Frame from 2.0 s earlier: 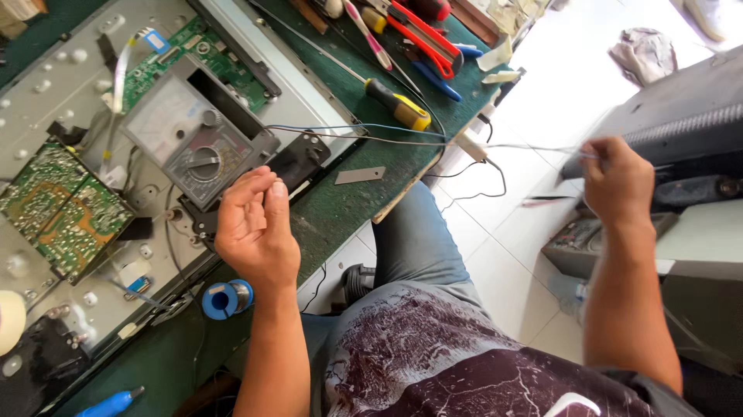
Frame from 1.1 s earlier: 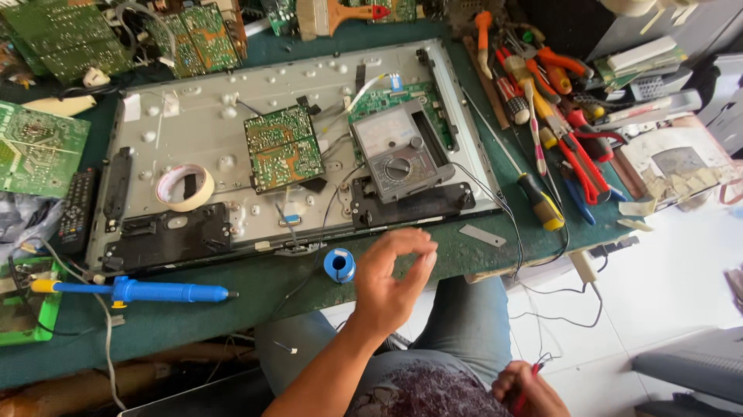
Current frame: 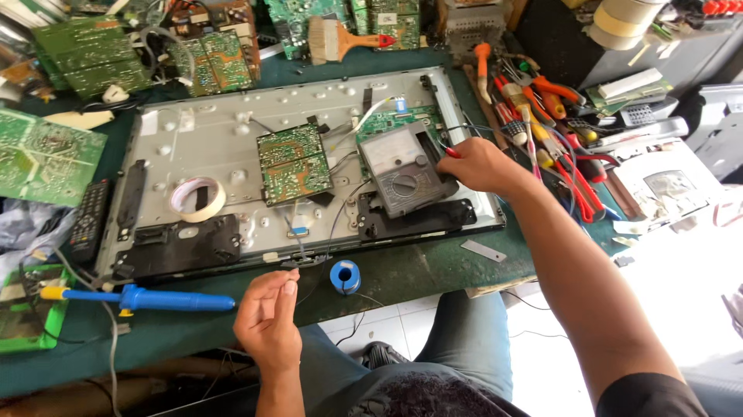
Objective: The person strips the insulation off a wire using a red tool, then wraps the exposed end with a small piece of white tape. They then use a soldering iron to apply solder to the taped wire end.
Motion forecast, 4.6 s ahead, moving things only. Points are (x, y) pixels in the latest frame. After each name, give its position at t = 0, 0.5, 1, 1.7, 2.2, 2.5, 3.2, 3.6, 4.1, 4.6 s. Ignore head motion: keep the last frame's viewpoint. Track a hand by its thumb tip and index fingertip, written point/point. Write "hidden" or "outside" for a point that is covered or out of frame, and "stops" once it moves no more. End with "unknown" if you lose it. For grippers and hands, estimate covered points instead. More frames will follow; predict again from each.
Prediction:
grey analog multimeter: (406, 169) (456, 138) (429, 167) stops
red and black test probes: (450, 152) (500, 147) (476, 169) (489, 173) (444, 277) (409, 356) (396, 339) (408, 327) (401, 342) (413, 339)
tiny electronic component: (294, 271) (305, 280) (309, 283) (309, 285) hidden hidden hidden hidden hidden hidden
left hand: (289, 285)/(289, 281) (302, 289)/(300, 284) (304, 290)/(303, 286) (304, 290)/(303, 287) (370, 295)/(369, 293) (367, 278)/(372, 287) (370, 304)/(369, 298) (364, 300)/(361, 293) (384, 315)/(380, 307) (390, 296)/(386, 293)
right hand: (444, 165)/(473, 163) (490, 156)/(506, 173) (465, 173)/(491, 190) (463, 176)/(476, 187) (455, 326)/(440, 286) (389, 375)/(377, 348) (402, 360)/(397, 346) (431, 328)/(413, 308) (528, 316)/(509, 295) (420, 350)/(405, 322)

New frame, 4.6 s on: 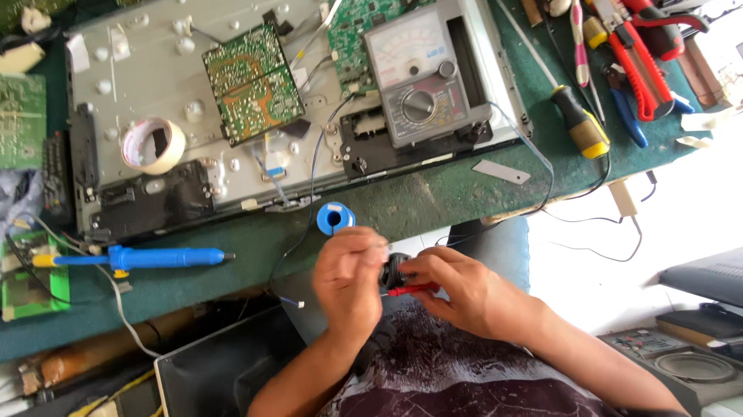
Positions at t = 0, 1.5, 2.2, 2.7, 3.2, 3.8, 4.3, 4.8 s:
red and black test probes: (413, 286) (443, 243) (467, 231) (466, 249) (455, 253) (453, 254) (459, 254) (459, 253)
left hand: (378, 250)/(373, 248) (277, 236)/(271, 231) (276, 238)/(270, 235) stops
right hand: (422, 296)/(403, 269) (429, 264)/(422, 258) (446, 255)/(440, 243) (444, 254)/(439, 217) (440, 263)/(430, 233) (437, 261)/(432, 254) stops

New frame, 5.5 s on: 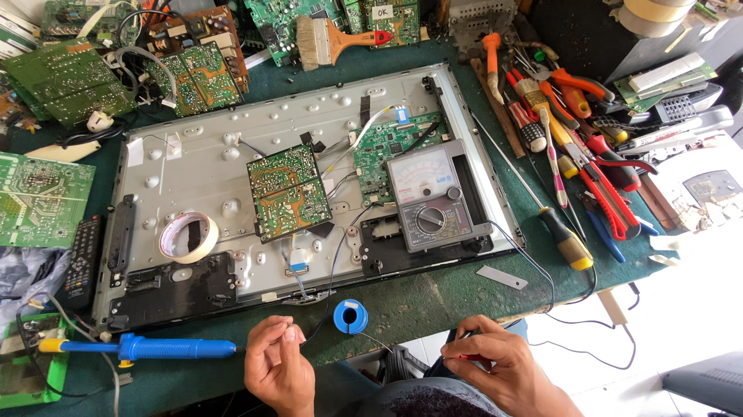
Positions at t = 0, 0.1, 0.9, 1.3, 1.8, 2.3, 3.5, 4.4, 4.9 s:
red and black test probes: (469, 353) (469, 354) (449, 329) (445, 334) (454, 334) (462, 321) (456, 347) (463, 357) (477, 354)
tiny electronic component: (290, 323) (290, 324) (407, 350) (422, 347) (429, 354) (402, 329) (410, 348) (411, 336) (422, 338)
left hand: (289, 331)/(285, 328) (288, 332)/(284, 329) (401, 352)/(395, 351) (413, 356)/(417, 354) (424, 360)/(424, 352) (398, 336)/(400, 330) (406, 345)/(413, 346) (407, 342)/(406, 335) (417, 340)/(416, 337)
right hand: (448, 362)/(440, 356) (448, 364)/(442, 357) (434, 354)/(436, 303) (424, 361)/(427, 309) (433, 356)/(427, 313) (440, 341)/(437, 300) (436, 343)/(436, 327) (457, 369)/(450, 352) (464, 362)/(454, 356)

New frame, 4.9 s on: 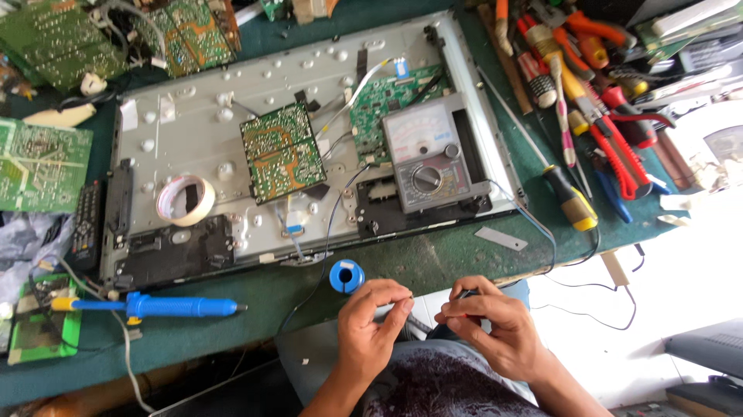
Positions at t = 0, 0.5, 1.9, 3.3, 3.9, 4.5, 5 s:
red and black test probes: (467, 313) (467, 305) (442, 306) (440, 309) (448, 301) (432, 303) (431, 304)
tiny electronic component: (412, 298) (414, 296) (417, 298) (419, 308) (413, 315) stops
left hand: (408, 300)/(407, 296) (409, 302)/(409, 295) (410, 302)/(409, 293) (411, 307)/(415, 301) (410, 314)/(410, 313) (407, 319)/(413, 324) (408, 321)/(412, 326)
right hand: (454, 320)/(444, 314) (456, 317)/(446, 314) (429, 324)/(427, 287) (430, 318)/(427, 300) (439, 312)/(435, 288) (427, 313)/(418, 299) (425, 312)/(416, 304)

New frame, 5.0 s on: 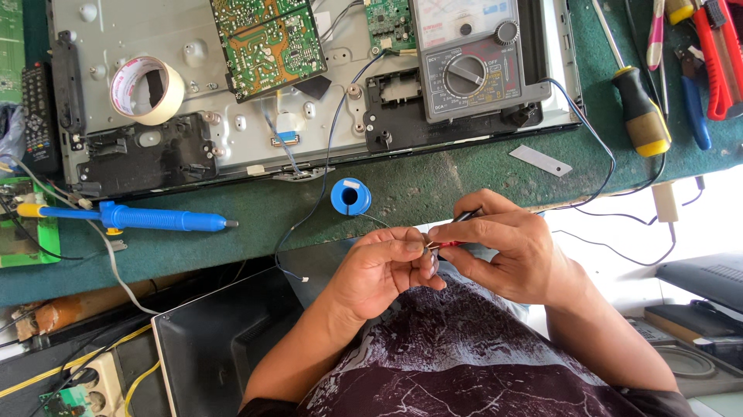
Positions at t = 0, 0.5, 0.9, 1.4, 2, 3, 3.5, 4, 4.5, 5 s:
red and black test probes: (453, 235) (453, 241) (454, 238) (457, 237) (456, 232) (458, 232) (458, 236) (459, 238) (468, 227) (479, 244)
tiny electronic component: (426, 246) (426, 250) (426, 248) (426, 241) (425, 229) (428, 231) (417, 225) (421, 231) (431, 235) (441, 246)
left hand: (419, 248)/(424, 253) (418, 250)/(423, 256) (419, 248)/(425, 254) (416, 245)/(424, 248) (419, 229)/(420, 225) (422, 233)/(423, 228) (414, 226)/(410, 221) (419, 233)/(414, 227) (423, 235)/(425, 231) (437, 250)/(438, 237)
right hand: (445, 244)/(435, 234) (443, 251)/(433, 240) (443, 251)/(433, 240) (448, 249)/(439, 237) (441, 236)/(440, 220) (441, 239)/(438, 223) (439, 240)/(441, 217) (440, 238)/(437, 222) (444, 247)/(449, 203) (447, 232)/(455, 211)

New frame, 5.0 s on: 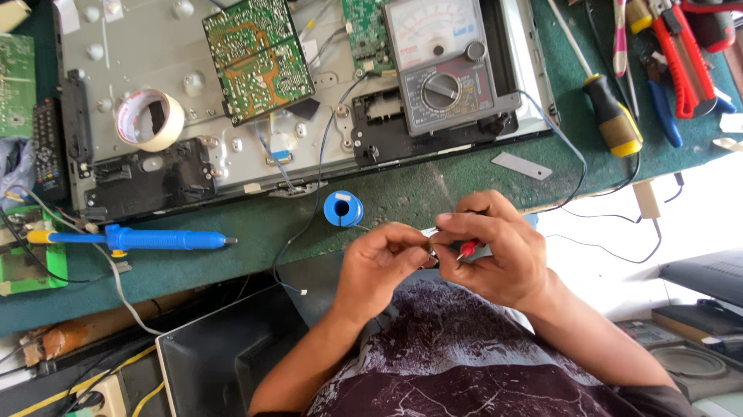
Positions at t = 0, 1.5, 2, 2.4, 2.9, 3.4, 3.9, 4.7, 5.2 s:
red and black test probes: (464, 247) (448, 238) (450, 240) (458, 279) hidden hidden hidden hidden hidden
loose cutter blade: (521, 166) (521, 166) (521, 166) (521, 166) (484, 180) (501, 201) (522, 215) (416, 248) (419, 246)
tiny electronic component: (431, 251) (424, 239) (418, 237) (401, 241) (396, 244) (392, 245) (396, 244) (408, 245) (409, 245)
left hand: (427, 255)/(427, 243) (421, 242)/(421, 236) (410, 239)/(416, 232) (398, 246)/(393, 246) (390, 255)/(387, 247) (394, 254)/(389, 244) (398, 254)/(393, 244) (409, 251)/(404, 238) (410, 252)/(404, 240)
right hand: (435, 237)/(439, 217) (434, 245)/(429, 231) (443, 246)/(437, 229) (451, 273)/(441, 270) (488, 216)/(494, 177) (506, 210)/(508, 184) (491, 213)/(493, 198) (434, 249)/(421, 256) (435, 244)/(424, 249)

